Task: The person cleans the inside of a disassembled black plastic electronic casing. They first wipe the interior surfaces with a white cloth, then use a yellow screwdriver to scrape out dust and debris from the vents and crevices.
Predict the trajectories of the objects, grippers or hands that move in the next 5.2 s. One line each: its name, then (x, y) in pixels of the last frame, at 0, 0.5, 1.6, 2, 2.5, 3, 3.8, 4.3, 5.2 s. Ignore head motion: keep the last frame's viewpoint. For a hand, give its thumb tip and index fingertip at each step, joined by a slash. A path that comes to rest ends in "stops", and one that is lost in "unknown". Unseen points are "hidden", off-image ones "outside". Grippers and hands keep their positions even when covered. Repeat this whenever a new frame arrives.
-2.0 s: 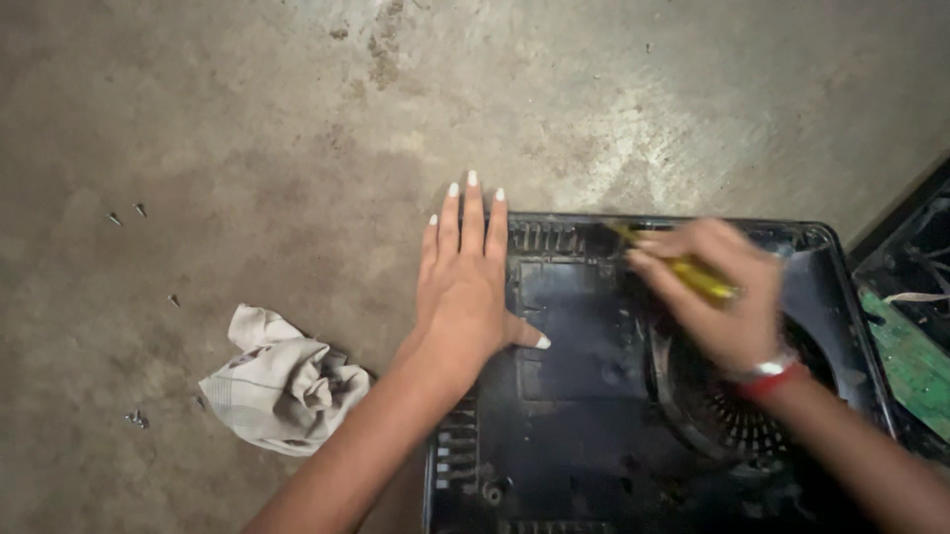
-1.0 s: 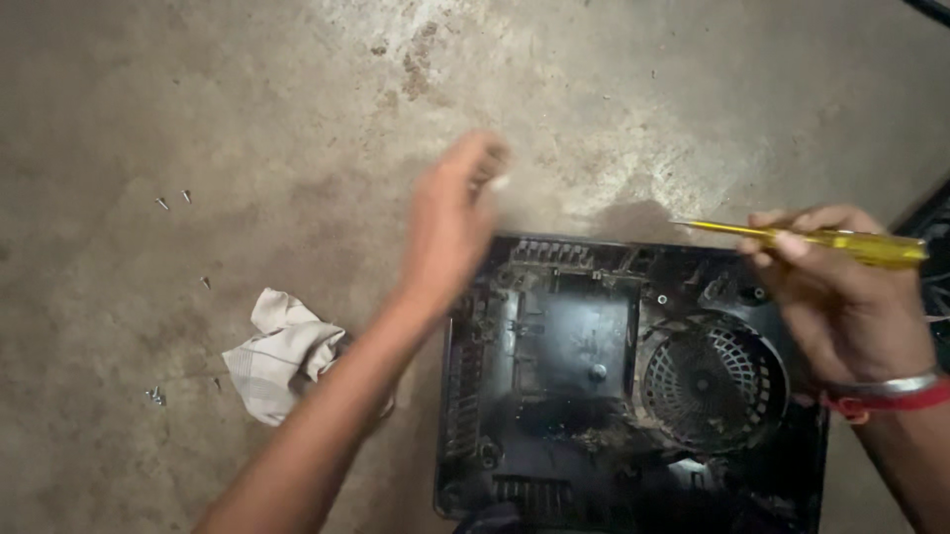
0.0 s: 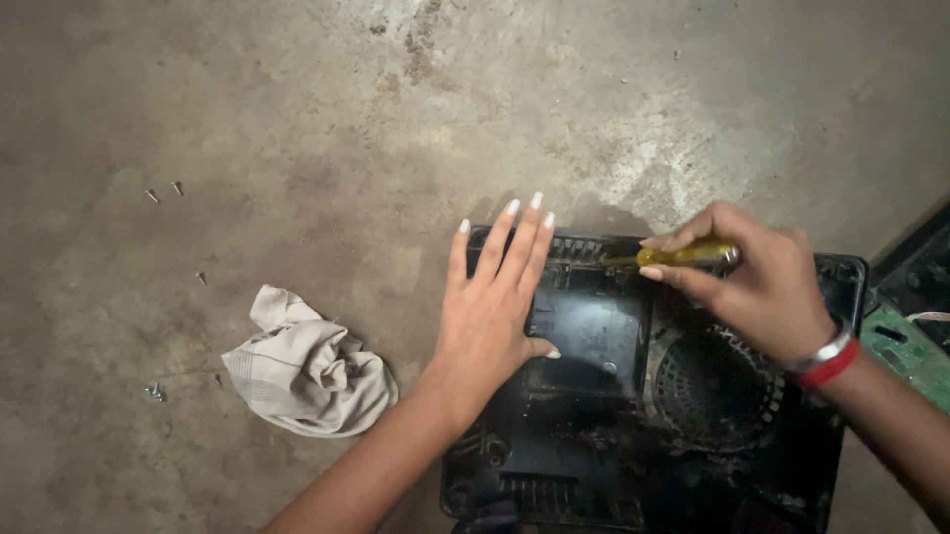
yellow screwdriver: (675, 258) (675, 269) (671, 283) (646, 254) (617, 255) (614, 274) (675, 250) (680, 249) (589, 295)
black plastic casing: (647, 383) (648, 383) (644, 382) (660, 382) (657, 398) (661, 402) (674, 412) (680, 412) (672, 413)
left hand: (548, 361)/(545, 217) (551, 360)/(545, 218) (548, 351)/(541, 205) (560, 340)/(536, 190) (555, 371)/(529, 227) (556, 364)/(525, 224) (492, 256)/(500, 229) (496, 274)/(458, 256) (484, 282)/(493, 261)
right hand: (660, 267)/(677, 253) (659, 269)/(687, 260) (652, 287)/(681, 280) (630, 257)/(652, 247) (596, 263)/(616, 241) (587, 286)/(600, 267) (635, 257)/(641, 251) (639, 253)/(644, 249) (558, 304)/(576, 287)

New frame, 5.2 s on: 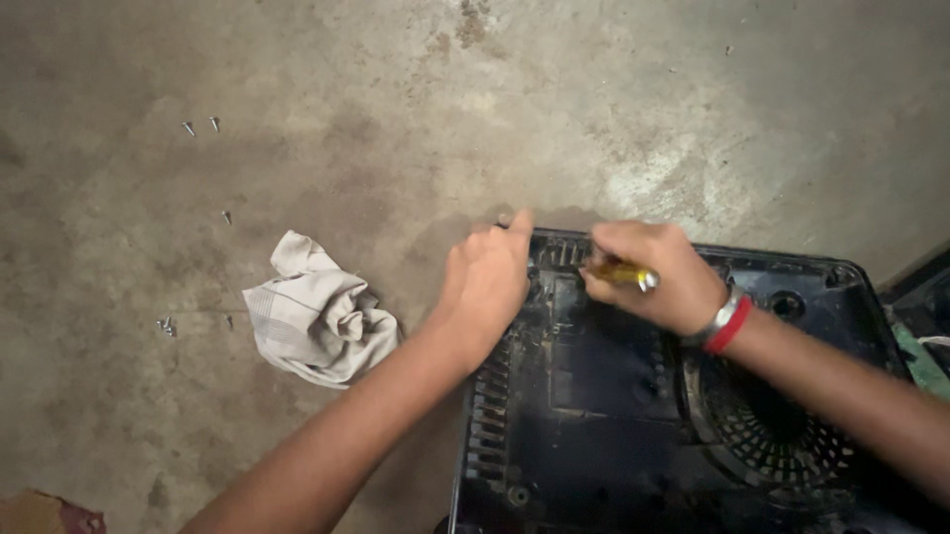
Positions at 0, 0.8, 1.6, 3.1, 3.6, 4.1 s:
yellow screwdriver: (615, 273) (618, 236) (607, 251) (641, 223) (611, 230) (541, 244)
black plastic casing: (683, 400) (685, 407) (686, 409) (669, 425) (668, 434) (666, 440)
left hand: (506, 253)/(517, 232) (506, 260)/(506, 226) (507, 247)/(508, 236) (511, 266)/(499, 251) (628, 226)/(613, 205) (557, 263)/(541, 243)
right hand: (581, 280)/(603, 263) (587, 262)/(604, 253) (579, 269)/(596, 262) (613, 250)/(612, 235) (605, 280)/(606, 250) (626, 313)/(611, 273)

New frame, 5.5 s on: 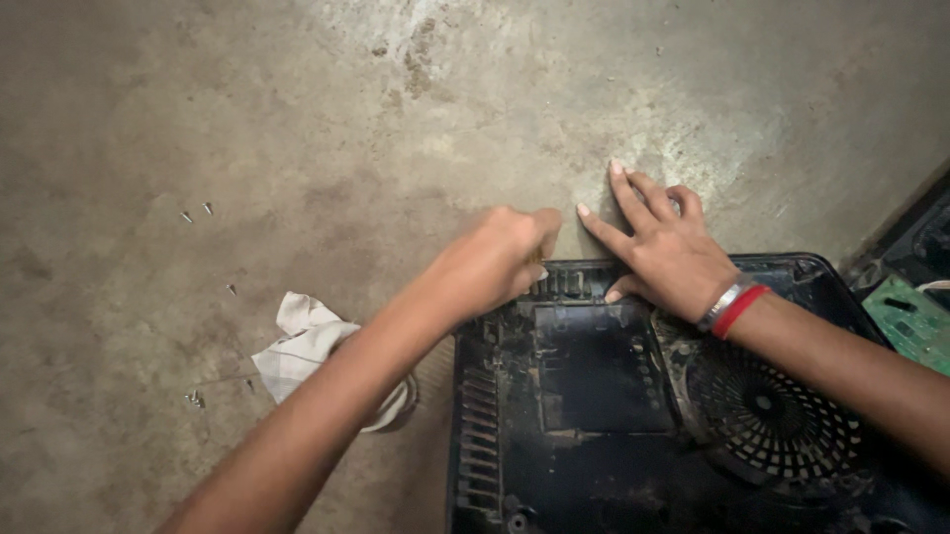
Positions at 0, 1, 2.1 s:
yellow screwdriver: (540, 255) hidden (436, 269)
left hand: (537, 265)/(538, 247) (528, 219)/(548, 197) (441, 269)/(436, 256)

